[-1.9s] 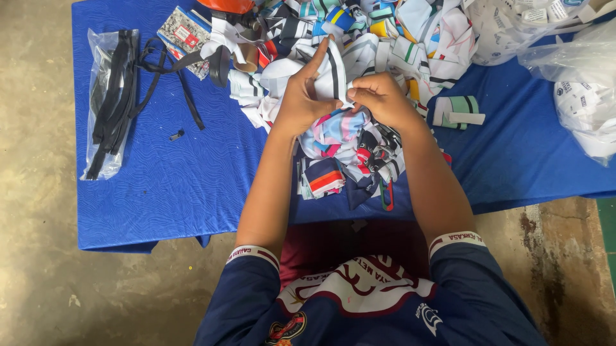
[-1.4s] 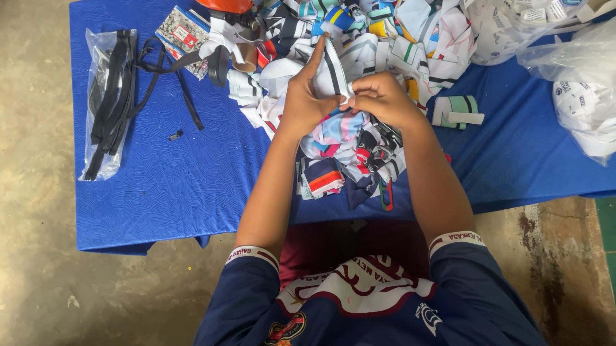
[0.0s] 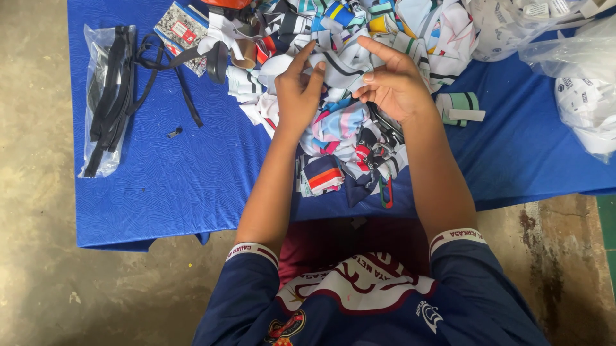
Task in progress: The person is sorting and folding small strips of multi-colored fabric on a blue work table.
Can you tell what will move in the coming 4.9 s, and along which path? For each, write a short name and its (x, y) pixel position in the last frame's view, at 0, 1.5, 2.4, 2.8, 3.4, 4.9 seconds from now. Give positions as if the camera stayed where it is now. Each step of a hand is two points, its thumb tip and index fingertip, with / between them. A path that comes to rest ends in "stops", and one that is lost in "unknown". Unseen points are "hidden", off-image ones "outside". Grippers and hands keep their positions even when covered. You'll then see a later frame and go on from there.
white fabric strip with black stripe: (339, 69) (342, 83) (320, 78) (322, 89) (313, 91) (363, 82)
left hand: (320, 65)/(314, 43) (334, 89)/(348, 78) (306, 66)/(310, 63) (317, 80)/(322, 76) (280, 58)/(287, 51) (298, 63)/(304, 59)
right hand: (365, 79)/(359, 41) (366, 71)/(359, 43) (339, 93)/(342, 83) (327, 110)/(343, 110) (342, 129)/(347, 126) (420, 91)/(407, 87)

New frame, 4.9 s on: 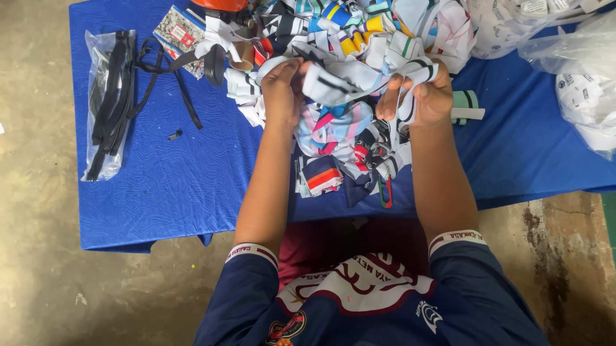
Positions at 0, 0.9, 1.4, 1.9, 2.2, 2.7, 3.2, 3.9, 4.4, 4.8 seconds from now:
white fabric strip with black stripe: (361, 82) (386, 68) (375, 80) (345, 116) (321, 99) (314, 94) (318, 94) (331, 93) (317, 77) (346, 84)
left hand: (296, 63)/(303, 60) (349, 87)/(343, 103) (341, 79)/(349, 64) (353, 96)/(350, 78) (305, 67)/(300, 53) (276, 54)/(286, 45) (270, 50)/(276, 45) (270, 51)/(276, 47) (274, 51)/(300, 46) (332, 99)/(350, 92)
right hand: (417, 89)/(404, 86) (413, 47)/(402, 27) (394, 77)/(378, 60) (345, 149)/(337, 157) (338, 135)/(355, 137) (339, 114)/(342, 98) (352, 116)/(350, 94) (381, 113)/(384, 107) (363, 96)/(356, 99) (385, 71)/(394, 79)

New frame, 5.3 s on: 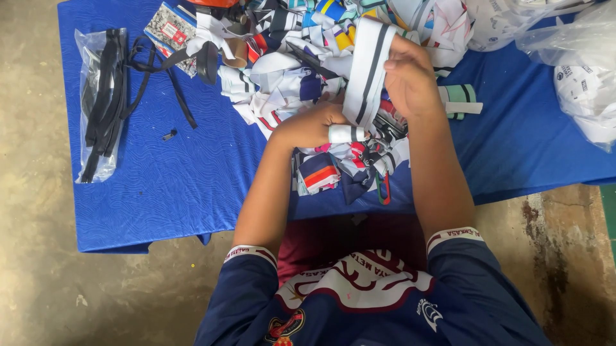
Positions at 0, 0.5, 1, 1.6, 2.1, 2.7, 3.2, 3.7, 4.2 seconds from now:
white fabric strip with black stripe: (366, 82) (362, 89) (374, 106) (326, 107) (326, 104) (314, 94) (354, 90) (354, 92) (330, 90)
left hand: (359, 136)/(340, 144) (365, 141)/(350, 151) (345, 113)/(365, 108) (309, 69)/(315, 56) (312, 71)/(314, 58) (324, 80)/(328, 68) (361, 118)/(360, 123) (361, 120)/(351, 128) (338, 81)/(345, 68)
right hand: (383, 63)/(366, 27) (375, 55)/(366, 42) (432, 95)/(419, 80) (401, 116)/(373, 118) (324, 109)/(330, 47) (340, 116)/(324, 101) (371, 61)/(364, 50) (379, 99)/(376, 95) (353, 73)/(357, 58)

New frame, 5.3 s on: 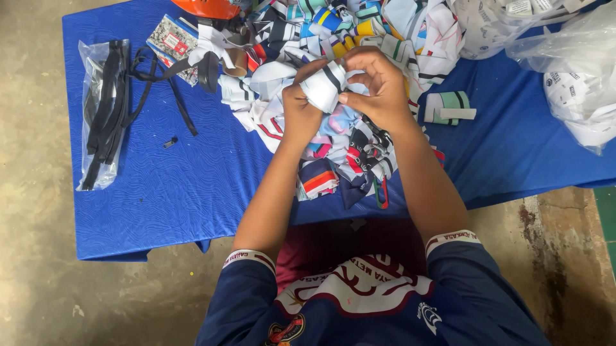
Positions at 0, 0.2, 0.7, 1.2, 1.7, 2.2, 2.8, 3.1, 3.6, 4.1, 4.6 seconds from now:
white fabric strip with black stripe: (324, 86) (327, 89) (335, 93) (337, 96) (348, 78) (341, 77) (341, 78) (343, 84) (341, 83) (337, 84) (336, 85)
left hand: (336, 88)/(336, 80) (343, 85)/(342, 62) (349, 95)/(351, 75) (341, 99)/(337, 110) (334, 78)/(327, 57) (339, 82)/(331, 61) (334, 87)/(318, 58) (337, 92)/(326, 64) (333, 88)/(322, 66) stops
right hand: (339, 95)/(346, 67) (341, 88)/(347, 72) (339, 103)/(340, 89) (338, 103)/(342, 94) (351, 71)/(358, 69) (343, 79)/(360, 43) (342, 77)/(354, 51) (339, 88)/(347, 57) (336, 87)/(345, 62) stops

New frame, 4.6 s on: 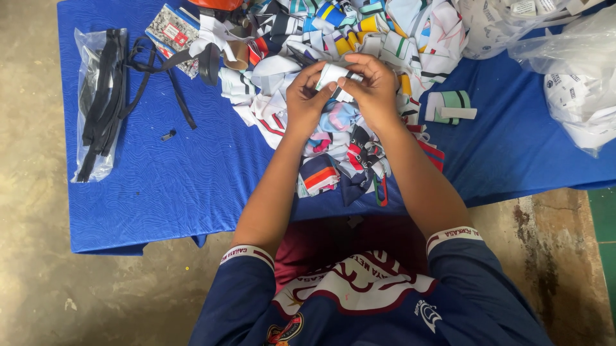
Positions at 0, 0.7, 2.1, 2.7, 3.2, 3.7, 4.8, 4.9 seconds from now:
white fabric strip with black stripe: (337, 81) (337, 82) (335, 89) (323, 155) stops
left hand: (335, 83)/(326, 63) (336, 85)/(329, 67) (323, 77)/(316, 56) (291, 64)/(300, 58) (294, 65)/(301, 58) (300, 71)/(306, 64) (317, 78)/(312, 54) (322, 77)/(323, 62)
right hand: (338, 81)/(345, 58) (338, 81)/(344, 60) (333, 87)/(337, 72) (321, 131)/(318, 123) (342, 82)/(344, 69) (356, 69)/(361, 41) (334, 83)/(332, 90) (327, 85)/(325, 90)

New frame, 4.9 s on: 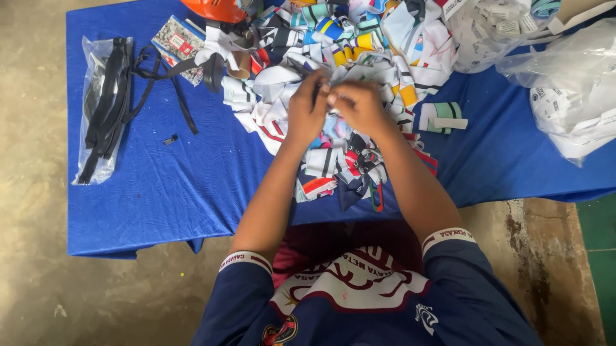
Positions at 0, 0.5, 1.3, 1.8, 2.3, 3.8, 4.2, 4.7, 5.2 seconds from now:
yellow, purple and white fabric roll: (367, 41) (349, 51) (314, 127) stops
pale blue and pink fabric strip: hidden hidden hidden (333, 75) (326, 71) (339, 59) (333, 70) (339, 59) (336, 64)
left hand: (324, 88)/(325, 73) (323, 83)/(320, 65) (295, 78)/(292, 65) (303, 99)/(306, 65) (309, 81)/(315, 68) (294, 89)/(296, 79) (258, 101)/(256, 72) (244, 94)/(235, 65) (322, 99)/(325, 74)
right hand: (329, 95)/(327, 100) (357, 50)/(351, 49) (340, 71)/(361, 42) (350, 66)/(351, 44) (313, 97)/(307, 88) (424, 53)/(400, 24) (397, 57)/(401, 30) (405, 45)/(436, 25) (317, 107)/(315, 58)

